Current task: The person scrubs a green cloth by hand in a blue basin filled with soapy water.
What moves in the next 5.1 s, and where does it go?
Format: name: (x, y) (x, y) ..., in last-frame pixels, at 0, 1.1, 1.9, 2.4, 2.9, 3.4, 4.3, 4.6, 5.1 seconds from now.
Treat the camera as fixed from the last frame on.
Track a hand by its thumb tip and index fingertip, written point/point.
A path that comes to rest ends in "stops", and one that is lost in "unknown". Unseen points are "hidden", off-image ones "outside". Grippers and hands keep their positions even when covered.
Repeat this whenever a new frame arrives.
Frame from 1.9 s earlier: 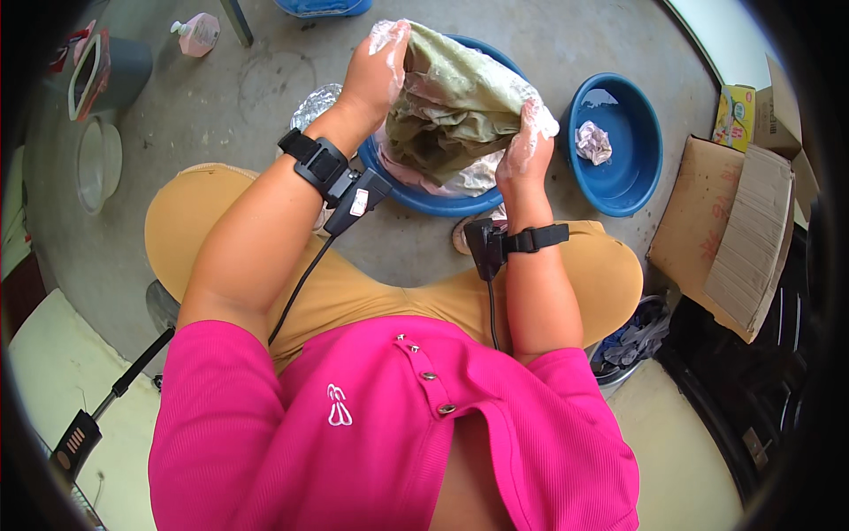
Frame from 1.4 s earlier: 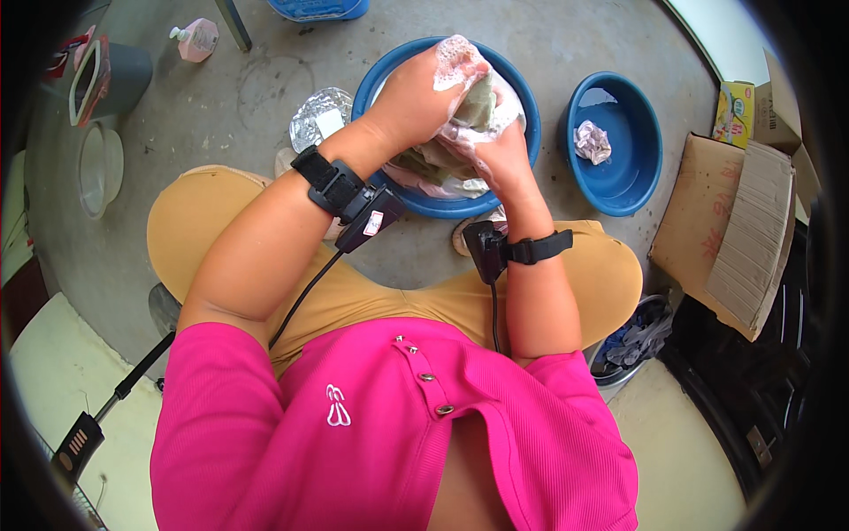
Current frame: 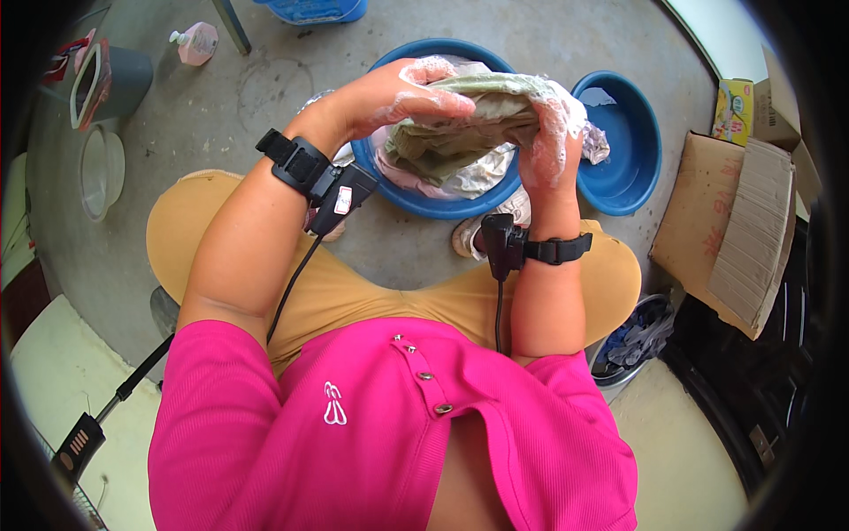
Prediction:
green cloth: (458, 126) (426, 125) (447, 122) (430, 114) (416, 121) (452, 138) (422, 117) (456, 145) (453, 117)
left hand: (471, 112)/(473, 98) (480, 152)/(472, 120) (437, 66)/(447, 80) (473, 145)/(477, 110) (468, 140)/(458, 114) (476, 107)/(474, 111) (471, 152)/(475, 122) (476, 116)/(462, 108) (441, 51)/(452, 69)
right hand: (532, 97)/(516, 84) (498, 98)/(461, 89) (445, 114)/(437, 96) (499, 91)/(455, 82) (476, 111)/(448, 105) (481, 107)/(463, 93) (484, 103)/(452, 96) (479, 108)/(454, 101) (536, 90)/(504, 82)

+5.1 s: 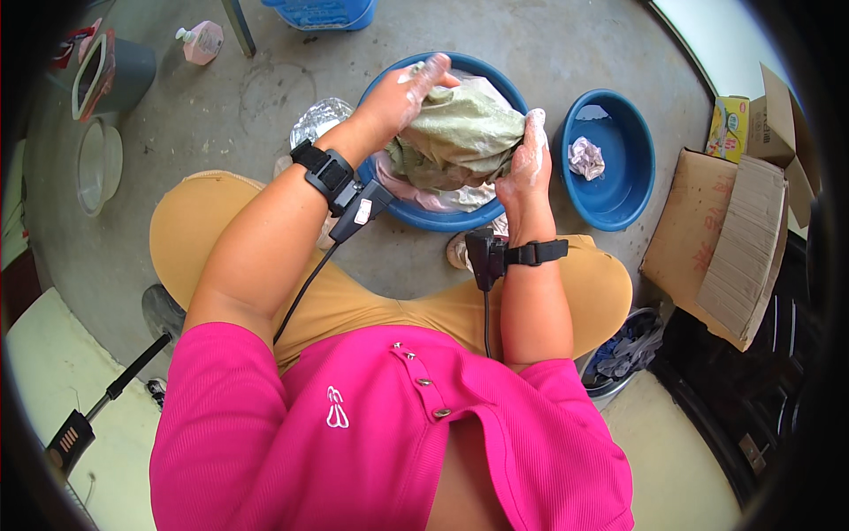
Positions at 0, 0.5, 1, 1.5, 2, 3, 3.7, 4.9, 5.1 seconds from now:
green cloth: (458, 133) (444, 130) (418, 132) (419, 128) (409, 129) (443, 181) (449, 180) (423, 141) (413, 130)
left hand: (451, 69)/(459, 86) (446, 97)/(467, 81) (508, 169)/(489, 160) (486, 146)/(470, 149) (479, 139)/(467, 144) (478, 140)/(466, 143) (476, 139)/(463, 139) (503, 166)/(490, 164) (482, 140)/(470, 141)
right hand: (538, 110)/(508, 100) (457, 133)/(460, 108) (499, 117)/(454, 117) (473, 133)/(448, 124) (472, 131)/(445, 125) (478, 131)/(452, 123) (477, 130)/(452, 120) (485, 137)/(461, 120) (478, 135)/(454, 119)

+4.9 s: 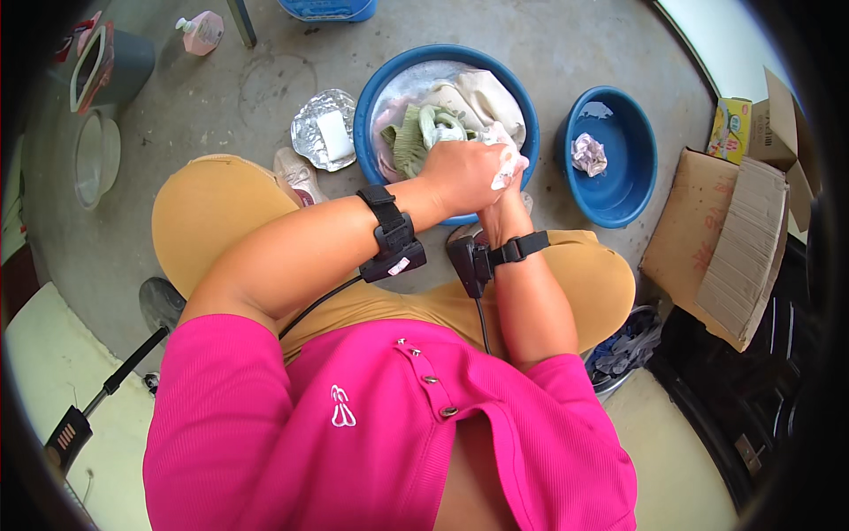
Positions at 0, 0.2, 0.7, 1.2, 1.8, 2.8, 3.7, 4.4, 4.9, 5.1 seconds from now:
green cloth: (424, 133) (414, 121) (422, 130) (451, 174) (421, 125) (421, 126) (452, 137) (471, 107) (450, 109) (448, 108)
left hand: (506, 158)/(493, 156) (485, 131)/(473, 132) (500, 157)/(487, 153) (476, 121)/(466, 124) (497, 144)/(481, 145) (496, 150)/(482, 146) (486, 132)/(487, 77) (490, 129)/(476, 91) (497, 140)/(464, 109) (496, 129)/(467, 115)
right hand: (488, 129)/(464, 111) (481, 127)/(456, 110) (505, 126)/(480, 110) (478, 123)/(453, 110) (482, 129)/(458, 116) (478, 126)/(457, 120) (482, 113)/(471, 98) (509, 99)/(470, 91) (485, 126)/(463, 113) (487, 117)/(467, 111)

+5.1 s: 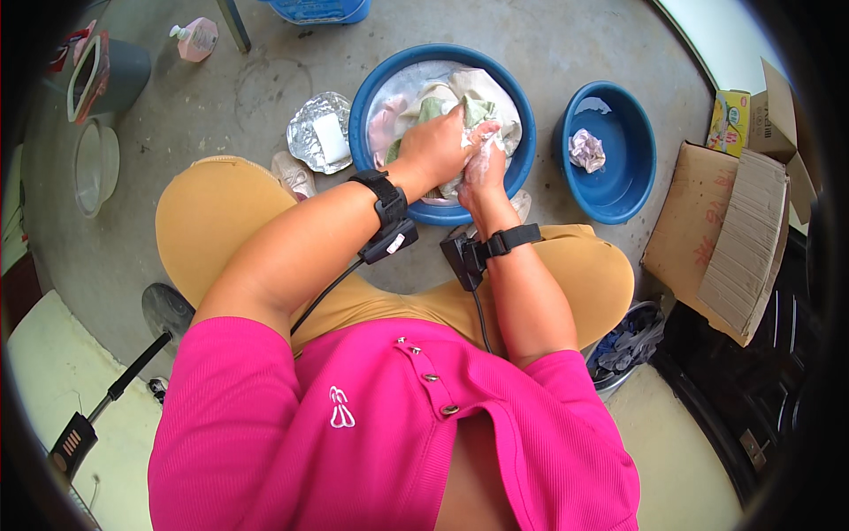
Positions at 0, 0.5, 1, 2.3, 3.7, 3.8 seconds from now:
green cloth: (444, 109) (471, 112) (456, 123) (445, 124) (450, 130) (451, 129)
left hand: (492, 129)/(463, 115) (463, 110)/(464, 103) (481, 159)/(469, 124) (461, 60)/(469, 71) (444, 82)/(455, 94) (443, 76)/(457, 88)
right hand: (483, 118)/(464, 112) (464, 121)/(468, 103) (497, 106)/(483, 95) (468, 124)/(466, 95) (491, 114)/(480, 103) (494, 114)/(486, 102)

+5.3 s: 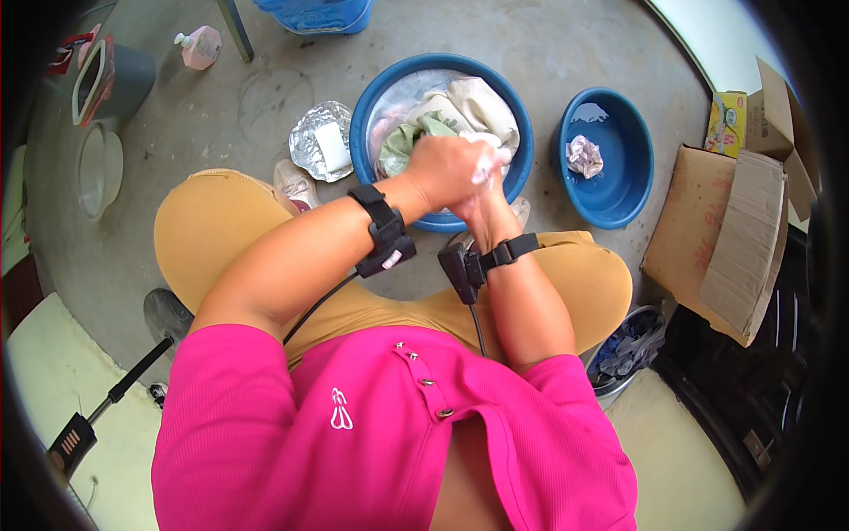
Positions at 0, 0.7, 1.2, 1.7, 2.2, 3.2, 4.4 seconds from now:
green cloth: (418, 137) (428, 154) (479, 155) (462, 133) (424, 140) (407, 138) (432, 158)
left hand: (491, 152)/(474, 154) (460, 98)/(445, 99) (458, 131)/(462, 109) (462, 88)/(469, 91) (495, 164)/(479, 161) (468, 102)/(472, 115) (469, 111)/(469, 92)
right hand: (453, 130)/(427, 130) (450, 132)/(445, 116) (577, 120)/(548, 107) (512, 110)/(496, 102) (472, 137)/(442, 132) (479, 128)/(453, 120) (449, 131)/(444, 115)

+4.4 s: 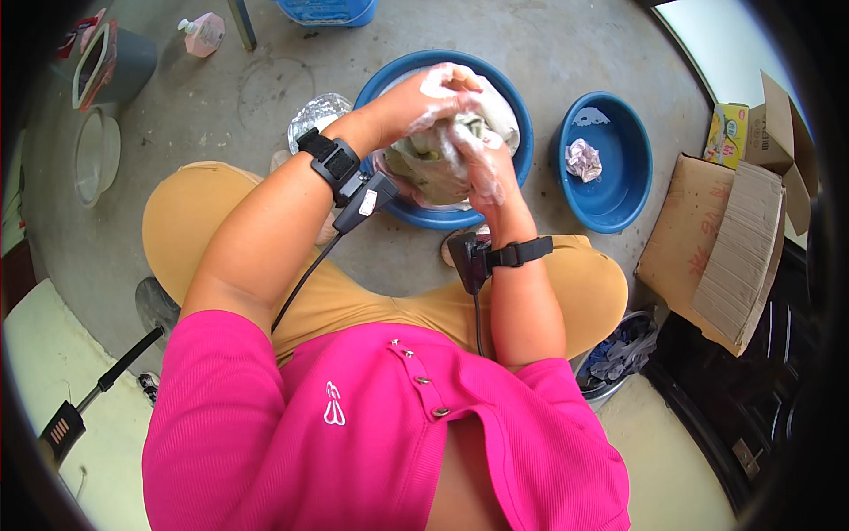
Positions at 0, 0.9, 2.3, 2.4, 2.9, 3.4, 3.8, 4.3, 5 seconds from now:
green cloth: (435, 153) (452, 118) (423, 114) (435, 164) (451, 157) (457, 152) (452, 143) (445, 149) (441, 146)
left hand: (475, 107)/(475, 89) (488, 157)/(484, 148) (472, 139)/(462, 140) (464, 124)/(456, 125) (471, 145)/(468, 123) (470, 111)/(478, 108) (481, 136)/(464, 116) (473, 125)/(465, 126) (455, 110)/(464, 97)
right hand: (454, 127)/(449, 110) (485, 118)/(460, 111) (471, 127)/(453, 119) (466, 128)/(448, 119) (475, 128)/(466, 120) (490, 119)/(483, 106) (501, 117)/(465, 115) (461, 125)/(450, 124) (464, 111)/(448, 101)

